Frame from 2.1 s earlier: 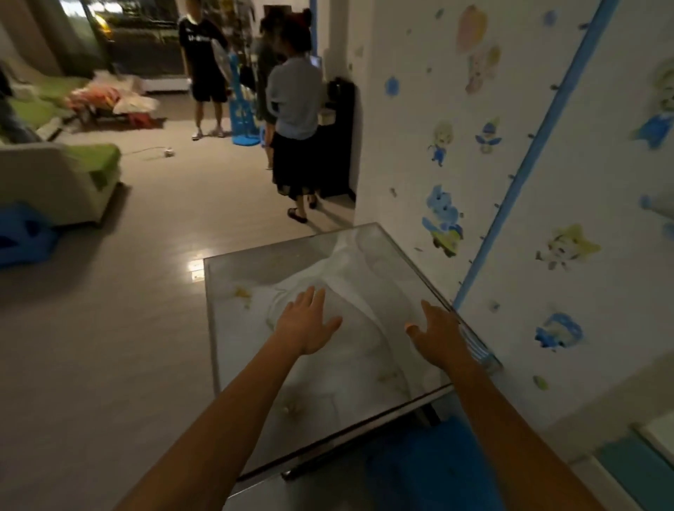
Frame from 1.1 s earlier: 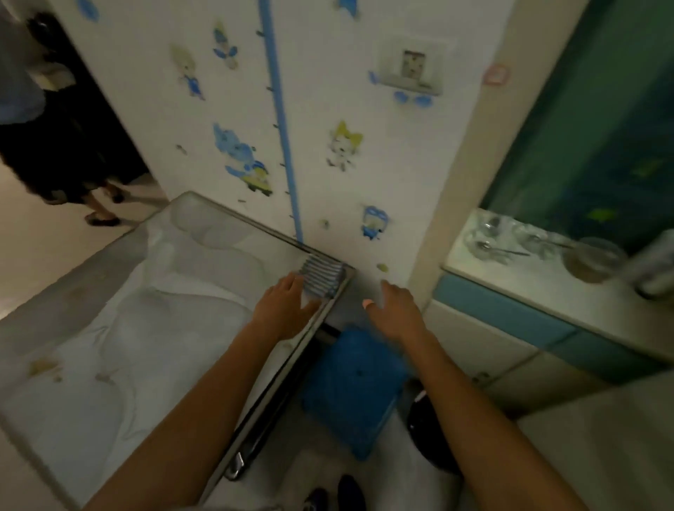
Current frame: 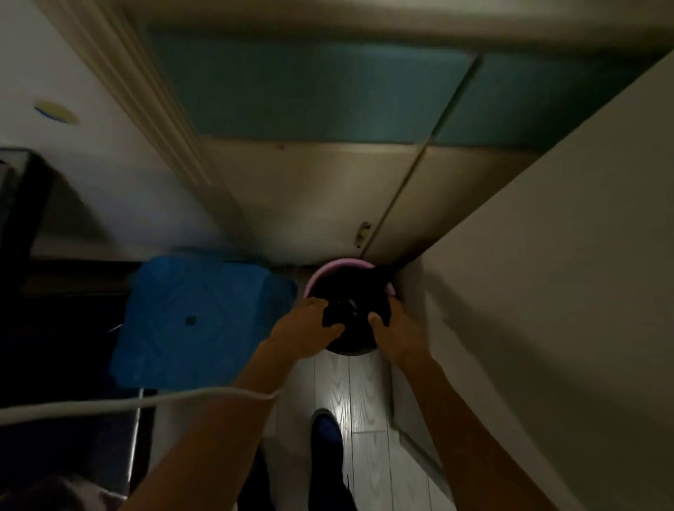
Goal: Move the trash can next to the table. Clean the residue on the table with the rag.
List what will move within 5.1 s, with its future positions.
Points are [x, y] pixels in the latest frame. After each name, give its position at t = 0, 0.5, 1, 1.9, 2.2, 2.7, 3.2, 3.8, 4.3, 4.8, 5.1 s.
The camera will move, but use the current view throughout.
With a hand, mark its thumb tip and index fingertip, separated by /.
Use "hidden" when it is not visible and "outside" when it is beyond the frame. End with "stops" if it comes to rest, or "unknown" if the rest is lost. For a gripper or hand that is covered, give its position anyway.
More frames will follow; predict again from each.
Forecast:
pink trash can with black liner: [350, 306] [350, 308] [352, 313] [345, 311] [301, 311] outside hidden hidden outside outside outside
left hand: [342, 325]/[326, 305] [334, 320]/[311, 290] [314, 310]/[310, 312] [238, 320]/[232, 302] [61, 373]/[80, 308] unknown
right hand: [371, 313]/[386, 292] [375, 319]/[391, 309] [390, 328]/[393, 328] [443, 323]/[441, 330] [462, 340]/[455, 338] unknown

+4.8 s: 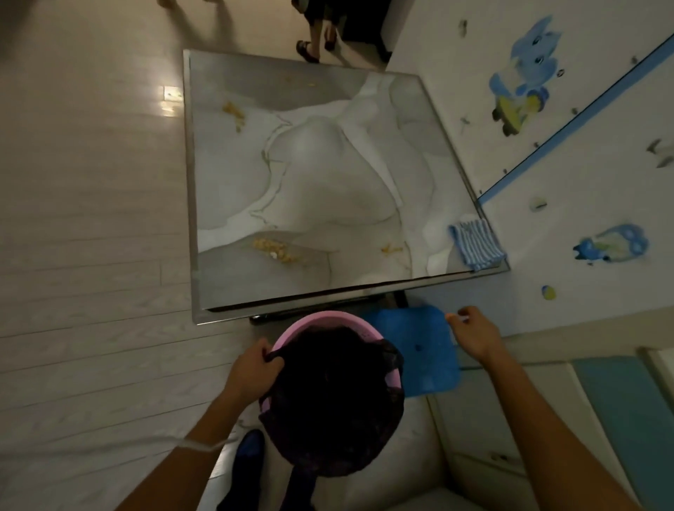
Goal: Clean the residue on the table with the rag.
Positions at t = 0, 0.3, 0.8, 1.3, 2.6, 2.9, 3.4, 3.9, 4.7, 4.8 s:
pink trash can with black liner: [333, 393] [329, 369] [336, 349] [332, 348] [331, 339] [333, 341] [345, 337] [337, 339] [330, 340] [329, 340]
blue and white striped rag: [477, 243] [477, 243] [476, 236] [437, 238] [341, 309] [347, 323] [429, 239] [374, 277] [378, 300] [382, 275]
left hand: [279, 362]/[267, 365] [285, 358]/[276, 362] [297, 341]/[290, 337] [291, 332]/[284, 339] [295, 318]/[289, 318] [299, 322]/[292, 318] [303, 319]/[299, 318] [295, 323]/[295, 320] [289, 326]/[287, 332] [286, 327]/[284, 332]
right hand: [448, 316]/[460, 315] [463, 278]/[473, 275] [456, 239]/[481, 234] [440, 237]/[438, 244] [352, 309]/[353, 318] [355, 322]/[354, 329] [430, 237]/[430, 243] [372, 276]/[370, 277] [380, 298]/[385, 300] [381, 278]/[386, 275]

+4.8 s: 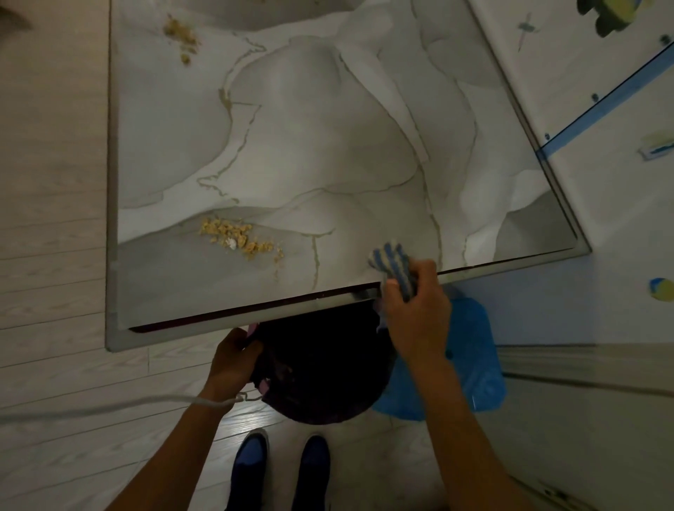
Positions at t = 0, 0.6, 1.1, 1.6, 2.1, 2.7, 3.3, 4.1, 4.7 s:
pink trash can with black liner: [321, 358] [311, 353] [316, 364] [316, 361] [339, 361] [341, 360] [308, 355] [248, 373] [232, 368]
blue and white striped rag: [393, 272] [303, 367] [353, 301] [303, 344] [423, 287] [388, 266] [282, 352] [280, 214] [246, 243]
left hand: [259, 343]/[256, 349] [248, 345]/[247, 349] [260, 348]/[256, 352] [259, 343]/[255, 351] [277, 351]/[271, 356] [283, 344]/[277, 351] [250, 342]/[243, 354] [173, 372]/[171, 376] [158, 354]/[158, 356]
right hand: [391, 278]/[397, 274] [310, 368]/[316, 373] [355, 310]/[357, 299] [295, 355]/[295, 352] [425, 287]/[432, 283] [384, 267]/[391, 266] [287, 361]/[284, 358] [287, 210]/[291, 205] [250, 241]/[258, 239]

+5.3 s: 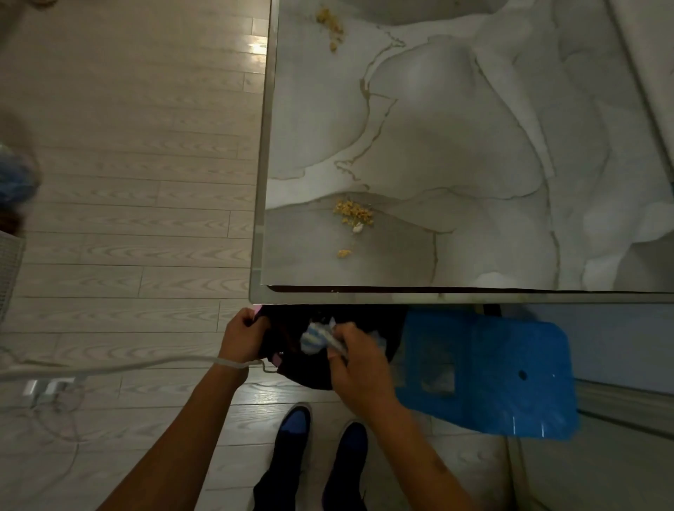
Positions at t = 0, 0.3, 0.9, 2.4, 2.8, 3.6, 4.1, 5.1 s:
pink trash can with black liner: [324, 342] [322, 345] [321, 343] [320, 336] [308, 328] [299, 331] [295, 333] [272, 332]
blue and white striped rag: [326, 338] [335, 333] [385, 268] [405, 222] [360, 199] [300, 317] [318, 328] [272, 314]
left hand: [268, 320]/[263, 324] [269, 322]/[262, 329] [258, 332]/[253, 333] [252, 315]/[247, 318] [243, 310]/[240, 312] [244, 316]/[238, 318] [240, 318]/[237, 320] [224, 320]/[215, 322]
right hand: [333, 348]/[333, 346] [346, 342]/[343, 340] [389, 271]/[397, 265] [412, 222]/[423, 217] [359, 196]/[368, 194] [299, 322]/[304, 327] [324, 325]/[325, 326] [274, 315]/[274, 317]

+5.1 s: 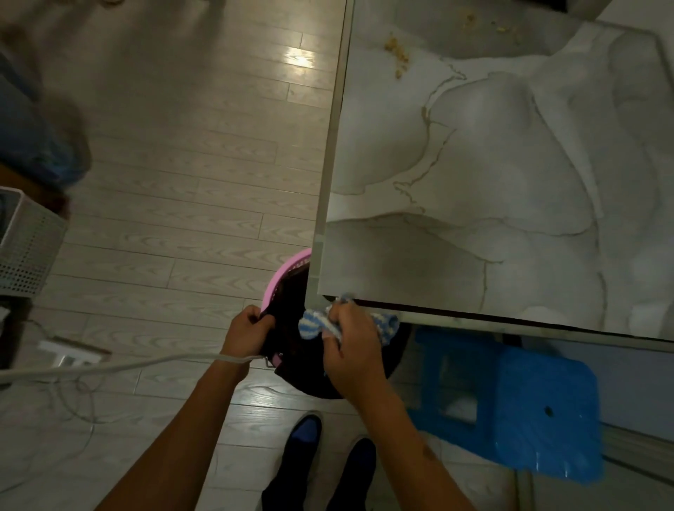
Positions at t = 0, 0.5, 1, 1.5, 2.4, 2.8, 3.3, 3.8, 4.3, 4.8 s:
pink trash can with black liner: [316, 339] [327, 344] [332, 343] [335, 352] [335, 352] [300, 325] [254, 259] [252, 182] [284, 133] [300, 106]
blue and white striped rag: [331, 323] [340, 344] [437, 238] [341, 343] [463, 282] [389, 245] [369, 209] [357, 168] [408, 87] [449, 95]
left hand: [272, 322]/[265, 323] [271, 334]/[267, 334] [270, 328]/[266, 328] [276, 334]/[273, 336] [274, 340]/[271, 342] [238, 323]/[234, 324] [189, 253]/[181, 252] [185, 175]/[180, 176] [236, 116]/[230, 111] [263, 84]/[261, 87]
right hand: [332, 324]/[333, 327] [347, 353]/[345, 352] [445, 244]/[451, 237] [345, 350]/[342, 352] [474, 278]/[483, 278] [394, 245]/[398, 243] [372, 206]/[378, 210] [362, 170]/[365, 168] [420, 79]/[423, 85] [465, 92]/[471, 95]

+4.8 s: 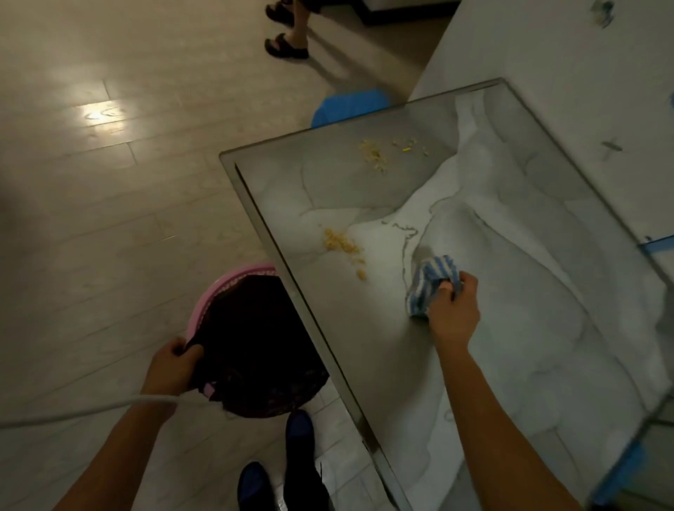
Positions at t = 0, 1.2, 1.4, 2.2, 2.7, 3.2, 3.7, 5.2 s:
pink trash can with black liner: [256, 342] [238, 286] [233, 285] [236, 275] [229, 275] [234, 285] [253, 294] [217, 272]
blue and white striped rag: [432, 283] [303, 240] [260, 254] [315, 206] [244, 248] [255, 260] [320, 221] [397, 175]
left hand: [199, 353]/[196, 356] [189, 279]/[187, 280] [192, 280]/[191, 281] [190, 272]/[189, 273] [192, 271]/[192, 272] [200, 275]/[198, 277] [213, 275]/[213, 277] [165, 255]/[158, 260]
right hand: [453, 284]/[455, 277] [311, 244]/[309, 244] [271, 260]/[272, 256] [327, 214]/[324, 200] [257, 255]/[253, 241] [278, 257]/[275, 238] [328, 230]/[323, 212] [409, 167]/[409, 156]

